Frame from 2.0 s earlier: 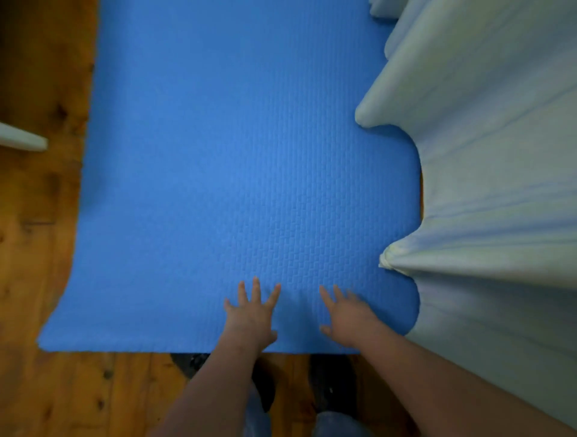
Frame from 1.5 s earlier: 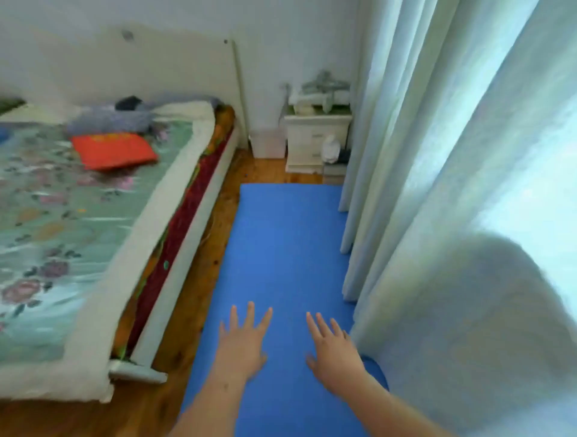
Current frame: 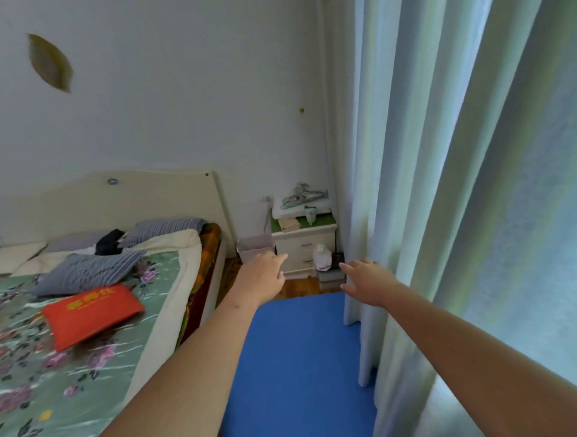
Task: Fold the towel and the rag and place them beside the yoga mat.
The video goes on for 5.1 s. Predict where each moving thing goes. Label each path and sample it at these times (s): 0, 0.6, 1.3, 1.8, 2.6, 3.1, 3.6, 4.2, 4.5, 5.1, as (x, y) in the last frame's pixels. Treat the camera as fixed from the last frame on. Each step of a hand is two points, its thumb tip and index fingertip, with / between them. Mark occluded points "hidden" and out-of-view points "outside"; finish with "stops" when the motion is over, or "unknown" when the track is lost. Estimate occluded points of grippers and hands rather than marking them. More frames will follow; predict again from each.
pink towel: hidden hidden (259, 249) (259, 249) (259, 249) (261, 251) (254, 244) (242, 201) (233, 191) (228, 194)
left hand: (281, 270)/(286, 250) (247, 218)/(250, 212) (220, 187)/(221, 187) (222, 179)/(223, 179) (240, 224)/(242, 224) (256, 253)/(258, 252) (259, 237)/(258, 238) (241, 186)/(242, 187) (228, 173)/(229, 174) (216, 176)/(224, 171)
right hand: (342, 284)/(341, 264) (287, 216)/(288, 207) (243, 188)/(248, 185) (235, 180)/(236, 181) (251, 225)/(254, 227) (258, 254)/(259, 257) (259, 240)/(259, 241) (240, 188)/(245, 189) (230, 180)/(231, 181) (223, 169)/(227, 172)

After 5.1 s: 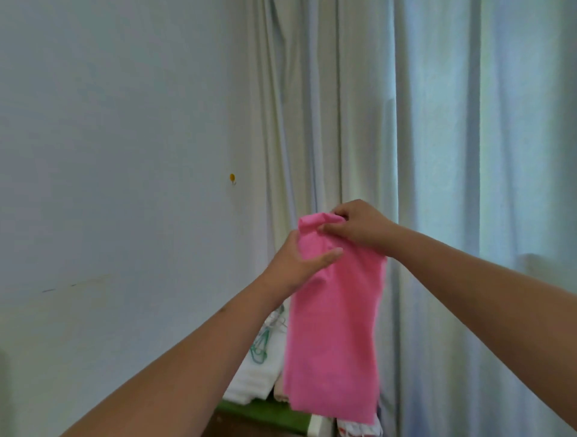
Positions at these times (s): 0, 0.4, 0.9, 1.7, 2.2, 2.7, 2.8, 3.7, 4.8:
pink towel: (334, 320) (359, 355) (348, 370) (378, 428) outside outside outside outside outside
left hand: (340, 244)/(325, 230) (322, 246)/(327, 245) (327, 280)/(325, 273) (321, 346)/(327, 355) (348, 435)/outside outside outside outside outside
right hand: (318, 227)/(329, 233) (337, 251)/(349, 252) (340, 272)/(345, 275) (383, 338)/(388, 343) outside outside outside outside outside

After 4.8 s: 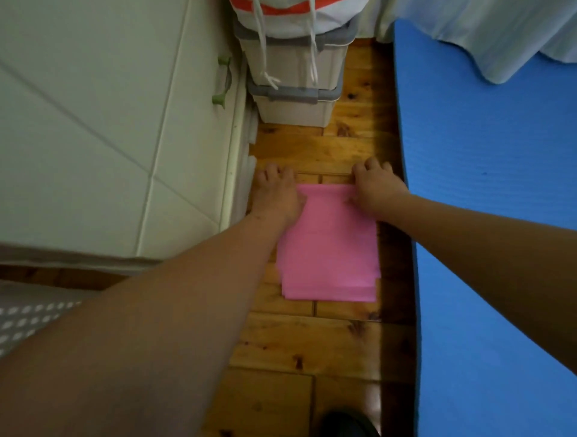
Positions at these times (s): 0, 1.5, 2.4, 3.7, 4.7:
pink towel: (329, 243) (324, 188) stops
left hand: (299, 196)/(289, 174) outside unknown
right hand: (351, 195)/(360, 168) outside unknown

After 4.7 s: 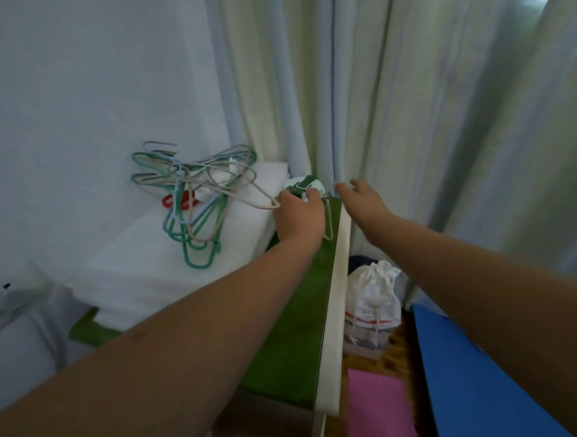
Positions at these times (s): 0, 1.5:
mint green lidded cup: (307, 194) outside
left hand: (307, 185)/(296, 192) outside
right hand: (336, 181)/(351, 179) outside

